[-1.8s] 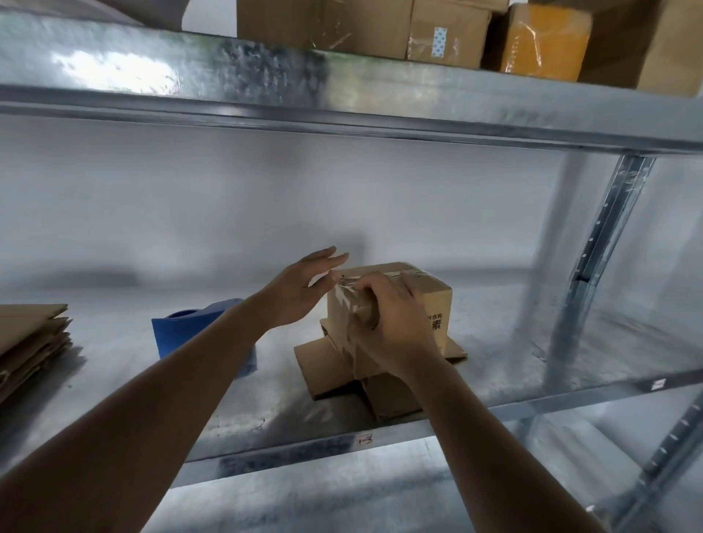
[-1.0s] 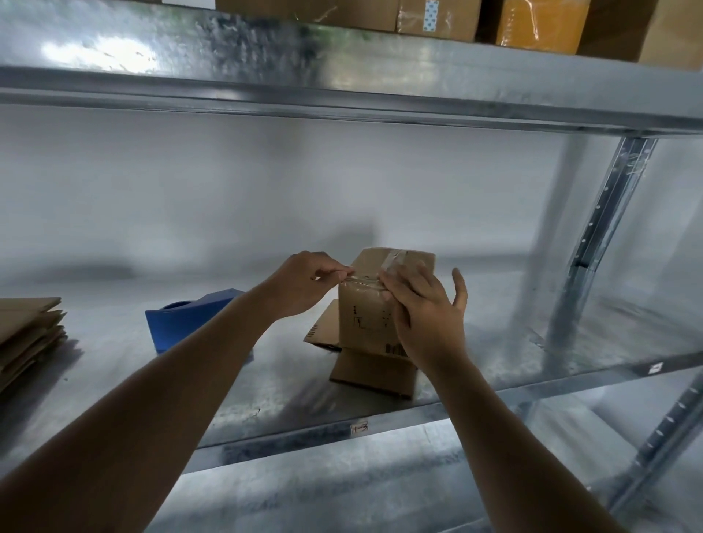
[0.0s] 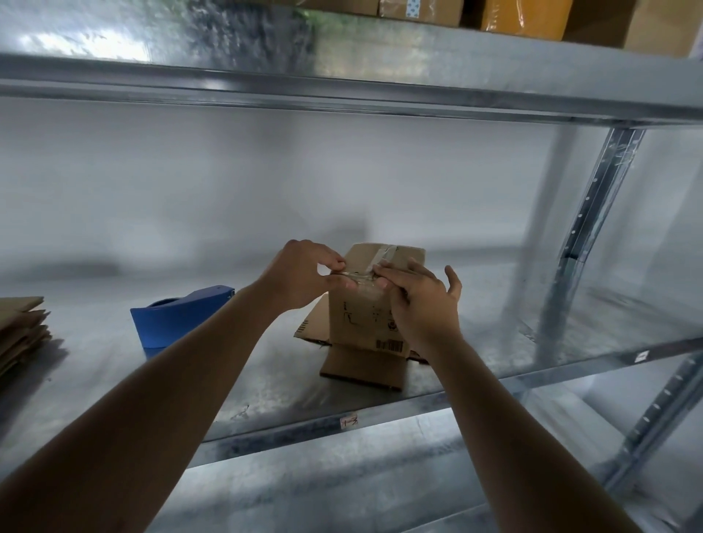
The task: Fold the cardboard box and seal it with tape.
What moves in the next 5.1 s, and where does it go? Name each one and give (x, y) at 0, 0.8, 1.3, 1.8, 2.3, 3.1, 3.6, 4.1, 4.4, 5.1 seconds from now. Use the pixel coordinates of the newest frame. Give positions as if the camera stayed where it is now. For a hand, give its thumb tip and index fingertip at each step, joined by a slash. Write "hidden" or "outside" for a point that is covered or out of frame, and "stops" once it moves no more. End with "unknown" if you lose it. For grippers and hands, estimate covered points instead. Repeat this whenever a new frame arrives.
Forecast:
small cardboard box with "22" logo: (373, 308) (375, 305) (375, 304) (378, 311) (378, 311) (389, 303) (394, 305) (406, 279) (416, 250) (385, 293)
left hand: (349, 285)/(343, 266) (344, 277)/(352, 256) (347, 275)/(352, 261) (346, 268)/(353, 265) (345, 268)/(348, 256) (339, 278)/(349, 256) (351, 298)/(347, 261) (317, 311)/(314, 297) (343, 263)/(335, 254) (418, 263)/(404, 243)
right hand: (392, 279)/(374, 266) (400, 290)/(378, 268) (376, 273)/(376, 263) (373, 280)/(375, 270) (365, 286)/(371, 271) (352, 267)/(375, 264) (348, 287)/(375, 262) (402, 258)/(440, 235) (451, 223)/(471, 237) (469, 240)/(474, 218)

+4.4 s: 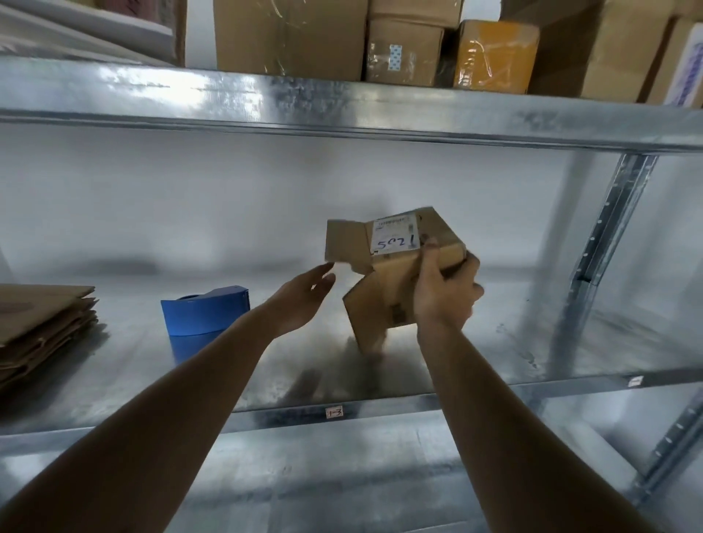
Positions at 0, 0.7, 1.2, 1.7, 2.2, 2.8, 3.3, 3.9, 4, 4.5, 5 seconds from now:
small cardboard box with "22" logo: (404, 264) (375, 302) (396, 312) (397, 311) (399, 309) (450, 309) (503, 294) (550, 282) (556, 282) (567, 279) (558, 276)
left hand: (338, 272)/(336, 264) (399, 275)/(394, 257) (374, 286)/(348, 296) (386, 286)/(348, 290) (384, 287)/(338, 251) (421, 309)/(422, 292) (482, 291)/(482, 282) (527, 272)/(530, 265) (532, 272)/(536, 263) (557, 266)/(556, 258) (552, 268)/(552, 261)
right hand: (433, 241)/(456, 255) (447, 257)/(454, 238) (412, 285)/(435, 288) (417, 286)/(438, 281) (432, 286)/(453, 270) (510, 292)/(511, 272) (586, 274)/(579, 256) (620, 265)/(623, 248) (624, 265)/(625, 249) (638, 256)/(636, 247) (628, 251)/(617, 248)

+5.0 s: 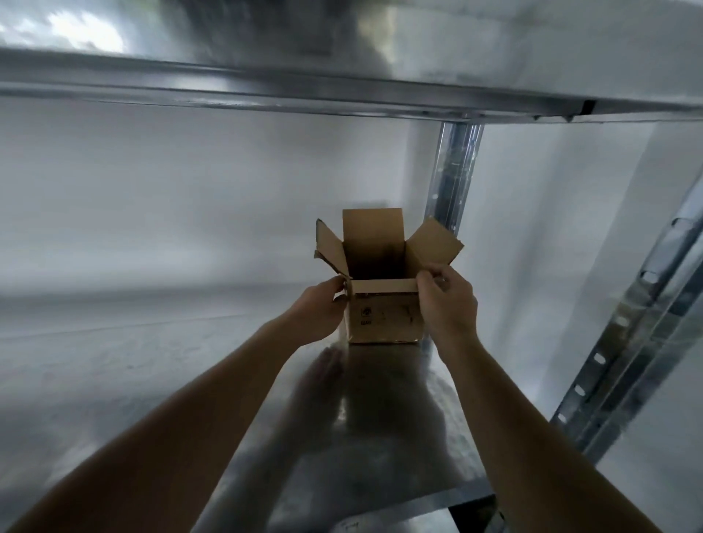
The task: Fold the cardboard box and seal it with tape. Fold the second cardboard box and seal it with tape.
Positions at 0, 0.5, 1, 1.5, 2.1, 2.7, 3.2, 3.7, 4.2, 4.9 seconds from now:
small cardboard box with "22" logo: (384, 295) (383, 291) (383, 288) (375, 277) stops
left hand: (339, 295)/(350, 280) (347, 294)/(352, 276) (341, 291)/(337, 268) (312, 287)/(304, 256) (83, 347)/(93, 307) outside outside unknown
right hand: (426, 271)/(419, 265) (436, 264)/(420, 277) (447, 247)/(425, 271) (375, 261)/(382, 247) (126, 328)/(165, 306) outside outside unknown

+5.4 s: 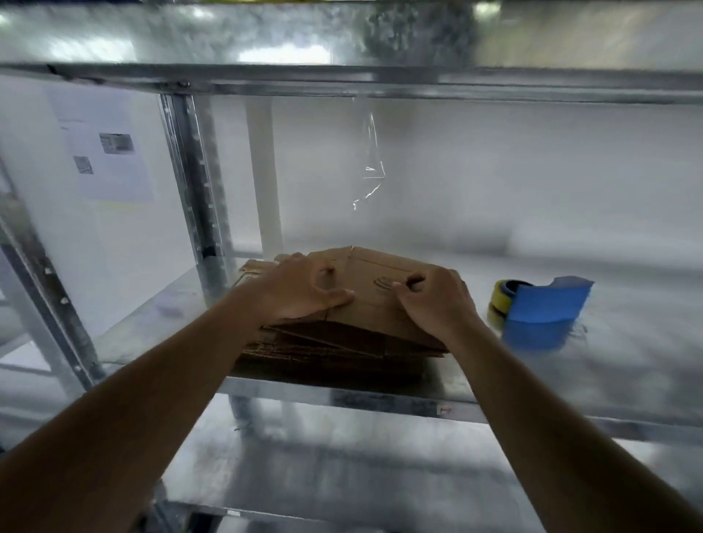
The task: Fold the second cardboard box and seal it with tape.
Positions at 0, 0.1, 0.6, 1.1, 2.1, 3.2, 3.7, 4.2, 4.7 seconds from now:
cardboard box with oval logo and white label: (362, 295) (369, 301) (434, 312) (580, 303) outside outside outside outside outside
left hand: (356, 292)/(336, 272) (360, 306)/(340, 275) (441, 346)/(411, 245) (618, 379)/(626, 230) outside outside outside outside outside
right hand: (393, 281)/(408, 288) (394, 290)/(420, 290) (464, 320)/(537, 278) outside outside outside outside outside outside

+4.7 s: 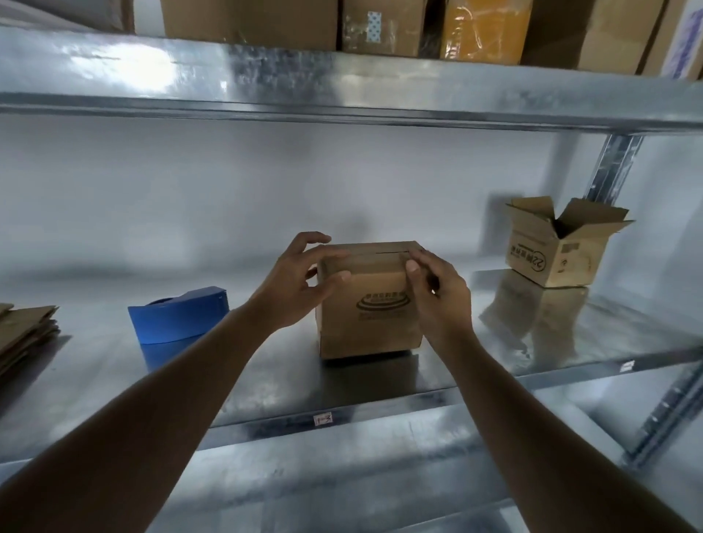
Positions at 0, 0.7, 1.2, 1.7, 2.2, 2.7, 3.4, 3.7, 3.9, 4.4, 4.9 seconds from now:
cardboard box with oval logo and white label: (370, 300) (368, 299) (365, 297) (366, 302) (371, 303) (380, 304) (385, 306) (391, 310) (393, 312) (361, 310) (365, 303)
left hand: (345, 273)/(346, 254) (347, 273)/(346, 255) (340, 265)/(342, 248) (342, 275)/(343, 255) (348, 277)/(350, 257) (357, 279)/(358, 257) (361, 286)/(364, 262) (372, 293)/(370, 266) (381, 293)/(373, 269) (333, 265)/(350, 264) (336, 279)/(338, 263)
right hand: (414, 263)/(413, 247) (406, 287)/(414, 305) (407, 287)/(412, 322) (410, 301)/(407, 323) (416, 296)/(413, 323) (415, 300)/(419, 321) (436, 282)/(421, 313) (441, 284)/(432, 315) (440, 265)/(446, 297) (371, 258)/(390, 247) (379, 265)/(365, 255)

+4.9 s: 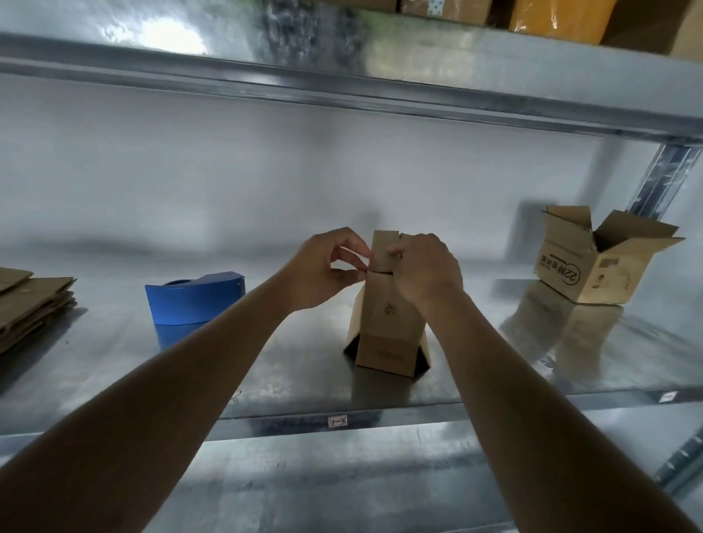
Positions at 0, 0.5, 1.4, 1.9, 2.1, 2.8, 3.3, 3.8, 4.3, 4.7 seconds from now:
cardboard box with oval logo and white label: (390, 303) (405, 305) (436, 314) (443, 320) (443, 319) (405, 315) (389, 314) (363, 313) (349, 315) (354, 316)
blue tape dispenser: (196, 299) (196, 299) (196, 299) (196, 299) (196, 299) (196, 299) (196, 299) (192, 300) (225, 286) (273, 236)
left hand: (361, 275)/(365, 258) (339, 296)/(356, 278) (371, 315)/(375, 297) (371, 318)/(383, 322) (370, 274)/(378, 277) (399, 271)/(381, 286) (378, 276)/(379, 272) (245, 280)/(243, 255) (214, 293)/(227, 258) (263, 256)/(277, 208)
right hand: (408, 263)/(392, 252) (383, 289)/(405, 250) (436, 315)/(450, 278) (450, 327)/(454, 286) (450, 332)/(454, 293) (400, 298)/(415, 283) (392, 288)/(399, 279) (366, 268)/(371, 274) (349, 270)/(356, 272) (347, 270)/(351, 277)

